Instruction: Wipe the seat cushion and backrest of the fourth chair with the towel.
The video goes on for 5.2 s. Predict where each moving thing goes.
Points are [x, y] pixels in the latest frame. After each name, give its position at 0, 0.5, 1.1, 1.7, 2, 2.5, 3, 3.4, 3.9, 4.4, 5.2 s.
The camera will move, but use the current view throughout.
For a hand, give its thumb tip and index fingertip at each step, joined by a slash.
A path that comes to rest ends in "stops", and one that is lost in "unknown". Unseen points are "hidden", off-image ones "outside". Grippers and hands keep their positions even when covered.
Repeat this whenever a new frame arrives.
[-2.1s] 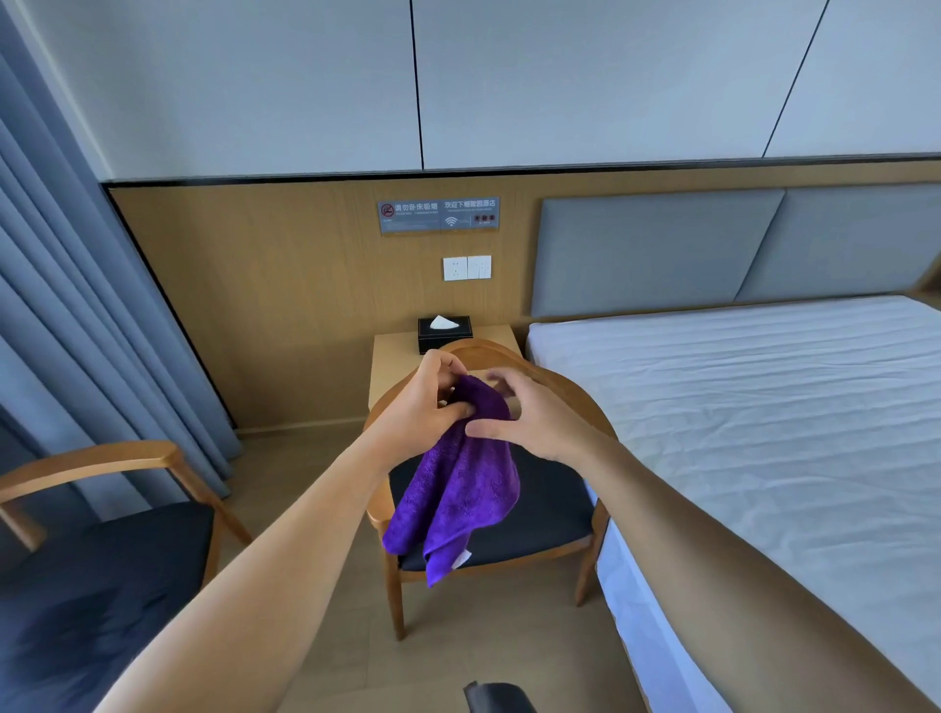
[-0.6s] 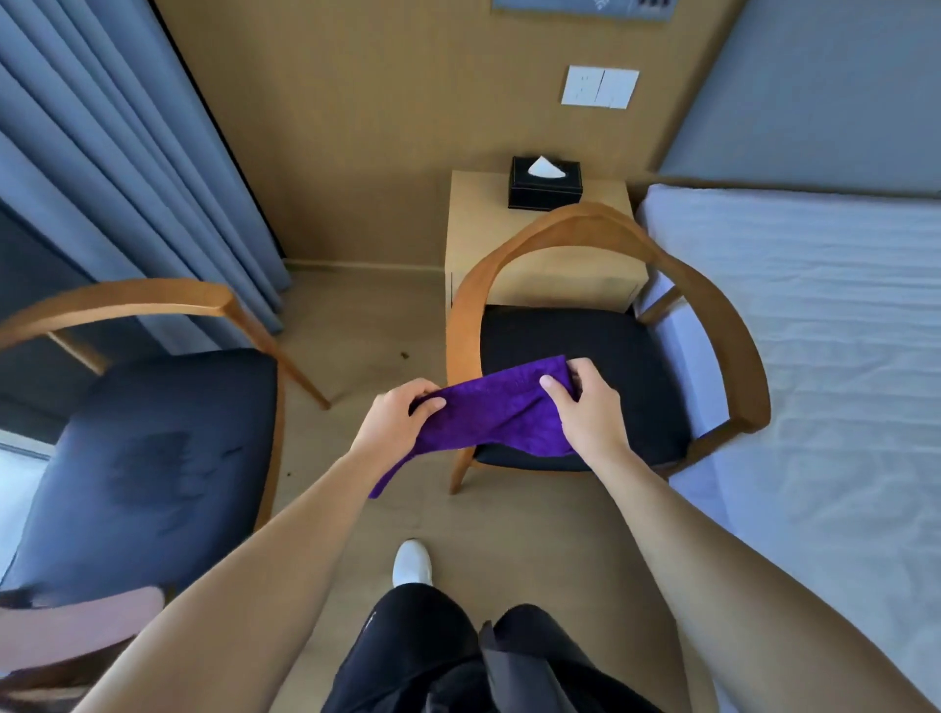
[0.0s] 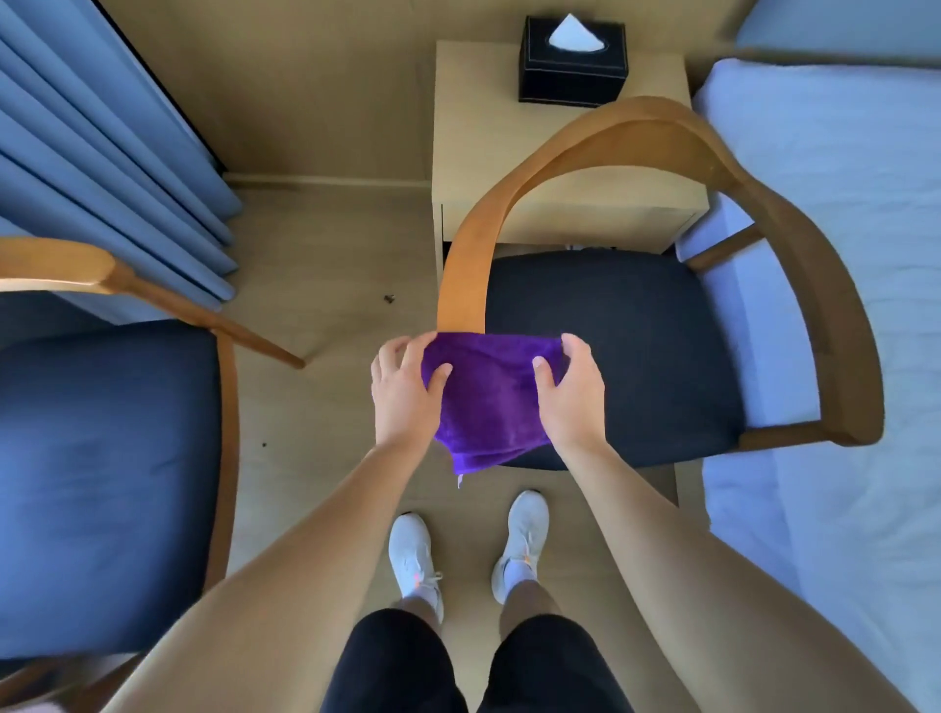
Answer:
purple towel: [490, 397] [463, 370] [452, 331] [462, 381] [453, 376] [461, 317] [467, 306] [471, 268] [529, 176] [602, 137] [760, 243]
left hand: [444, 367]/[433, 337] [458, 384]/[435, 358] [428, 352]/[435, 336] [434, 408]/[444, 388] [423, 372]/[431, 376] [475, 342]/[424, 310] [484, 349]/[422, 328] [486, 303]/[440, 281] [506, 185]/[508, 179] [597, 142]/[587, 111] [752, 243]/[779, 212]
right hand: [540, 359]/[559, 338] [481, 393]/[492, 359] [445, 351]/[461, 310] [446, 417]/[471, 373] [435, 405]/[464, 356] [482, 321]/[474, 294] [474, 305]/[432, 291] [473, 258]/[438, 239] [534, 161]/[526, 155] [611, 142]/[613, 95] [768, 244]/[811, 215]

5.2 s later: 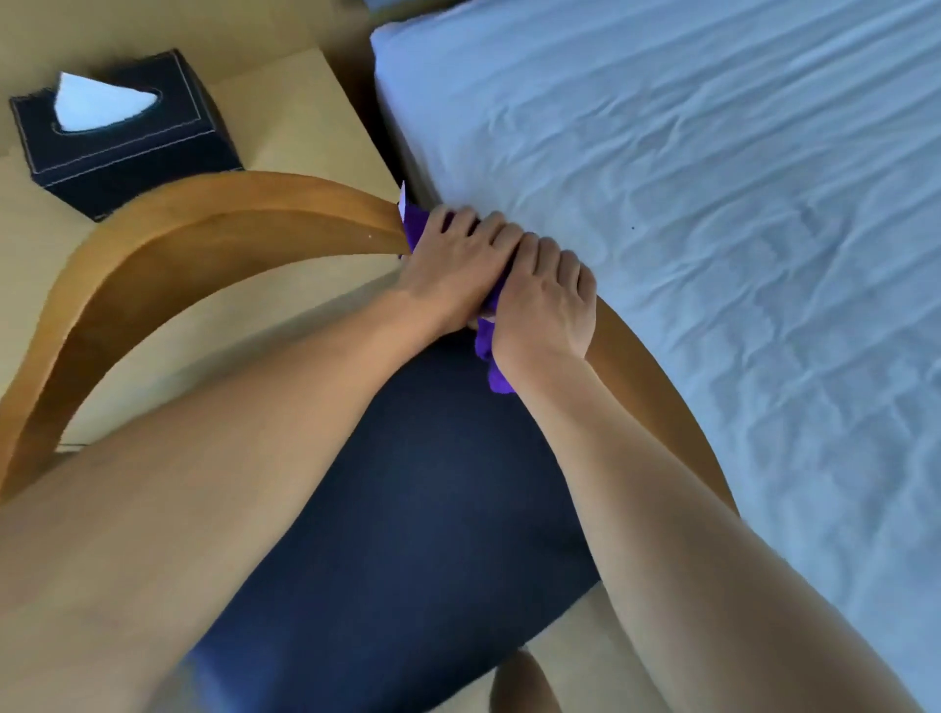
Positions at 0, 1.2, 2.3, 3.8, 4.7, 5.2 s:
purple towel: [493, 301] [719, 573] [588, 339] [103, 380] outside outside
left hand: [485, 301]/[495, 244] [765, 576]/[766, 562] [605, 309]/[620, 284] [99, 397]/[62, 380] outside outside
right hand: [500, 301]/[533, 236] [753, 630]/[782, 620] [602, 359]/[646, 311] [105, 375]/[71, 352] outside outside

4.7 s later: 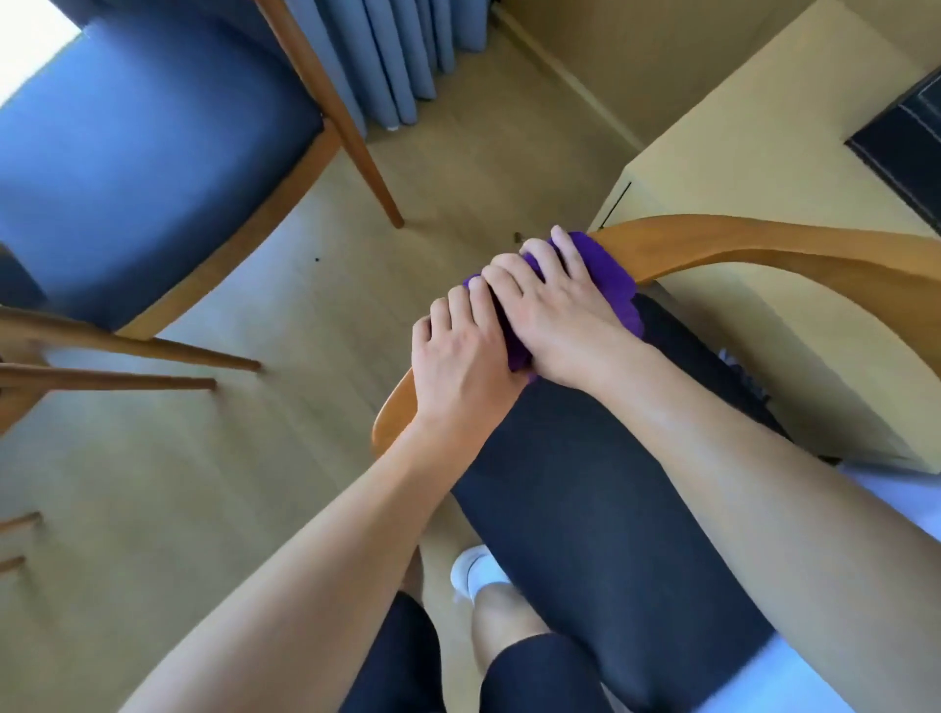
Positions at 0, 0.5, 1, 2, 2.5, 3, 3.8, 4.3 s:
purple towel: [518, 323] [444, 392] [570, 287] [738, 261] [655, 436] [631, 420] [652, 365] [616, 410]
left hand: [521, 360]/[471, 299] [442, 447]/[377, 392] [546, 302]/[521, 243] [682, 349]/[715, 319] [664, 373]/[689, 336] [624, 422]/[642, 396] [672, 334]/[668, 324] [626, 381]/[633, 372]
right hand: [541, 335]/[499, 272] [434, 386]/[406, 368] [569, 298]/[559, 228] [749, 386]/[731, 340] [716, 439]/[739, 418] [657, 427]/[673, 406] [681, 342]/[695, 332] [645, 392]/[657, 379]

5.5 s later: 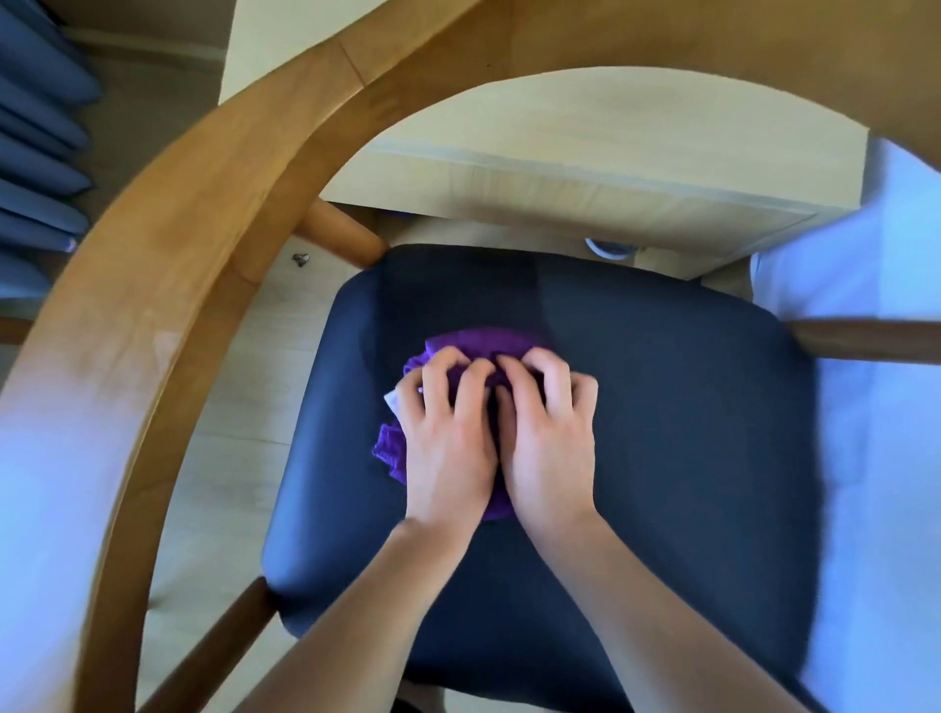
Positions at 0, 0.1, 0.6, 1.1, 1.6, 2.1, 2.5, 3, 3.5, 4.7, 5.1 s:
purple towel: [485, 419] [491, 421] [532, 316] [577, 452] [632, 286] [644, 374] [663, 395] [646, 422] [700, 462] [665, 438] [685, 352]
left hand: [476, 391]/[478, 370] [480, 393]/[482, 372] [544, 221]/[530, 209] [568, 422]/[571, 405] [646, 209]/[630, 214] [655, 344]/[637, 334] [668, 355]/[666, 346] [638, 376]/[601, 367] [647, 437]/[698, 405] [680, 412]/[701, 364] [730, 265]/[717, 249]
right hand: [507, 387]/[510, 360] [510, 389]/[515, 363] [568, 224]/[562, 222] [614, 423]/[610, 405] [694, 221]/[670, 235] [687, 355]/[682, 344] [693, 373]/[691, 358] [695, 403]/[776, 405] [713, 486]/[776, 492] [705, 420]/[723, 394] [773, 277]/[768, 263]

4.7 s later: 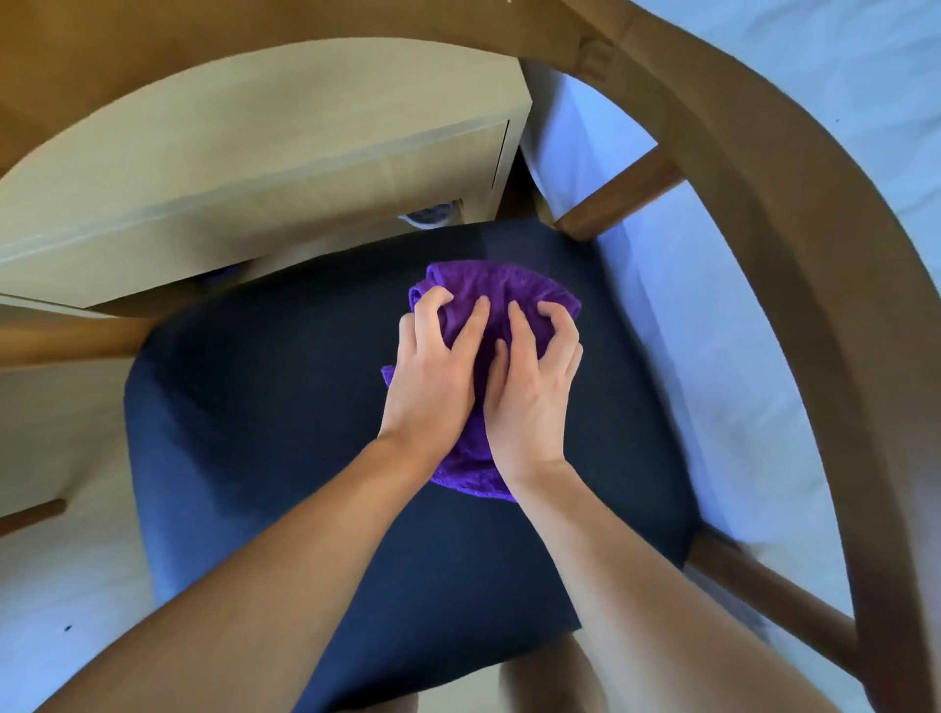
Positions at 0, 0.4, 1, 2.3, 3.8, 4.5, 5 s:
purple towel: [482, 375] [480, 289] [498, 337] [591, 393] outside [478, 540] [467, 433]
left hand: [480, 347]/[480, 296] [466, 197]/[460, 186] [490, 329]/[490, 285] [600, 382]/[623, 336] outside/[516, 711] [451, 531]/[474, 480] [462, 387]/[478, 337]
right hand: [507, 343]/[515, 312] [504, 191]/[505, 179] [524, 325]/[527, 302] [640, 390]/[642, 351] outside [485, 539]/[515, 495] [490, 383]/[516, 350]

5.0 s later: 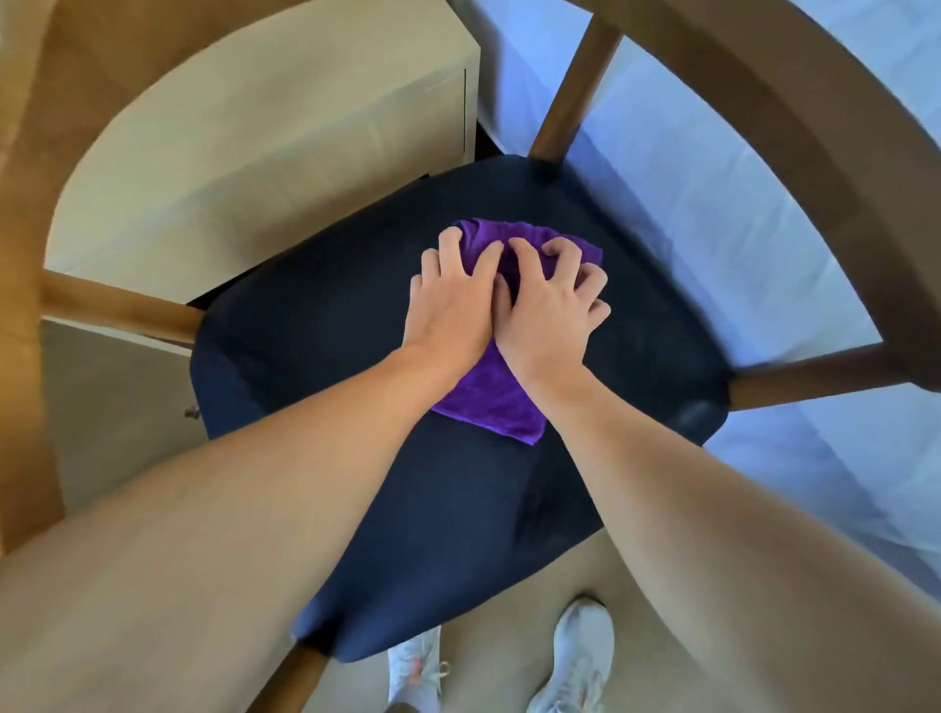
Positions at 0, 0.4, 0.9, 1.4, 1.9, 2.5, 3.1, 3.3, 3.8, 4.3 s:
purple towel: [497, 331] [504, 338] [501, 464] [514, 564] [429, 491] [418, 479] [287, 421] [285, 423] [296, 485] [353, 620]
left hand: [482, 285]/[485, 237] [487, 325]/[481, 283] [469, 494]/[464, 433] [489, 614]/[479, 560] [401, 472]/[373, 427] [385, 456]/[350, 428] [184, 396]/[170, 393] [187, 406]/[186, 403] [229, 490]/[204, 496] [328, 668]/[304, 673]
right hand: [505, 276]/[520, 247] [515, 310]/[513, 282] [505, 459]/[500, 433] [521, 574]/[512, 547] [439, 449]/[435, 399] [409, 427]/[385, 392] [214, 376]/[181, 354] [224, 383]/[190, 358] [228, 466]/[199, 449] [301, 637]/[274, 629]

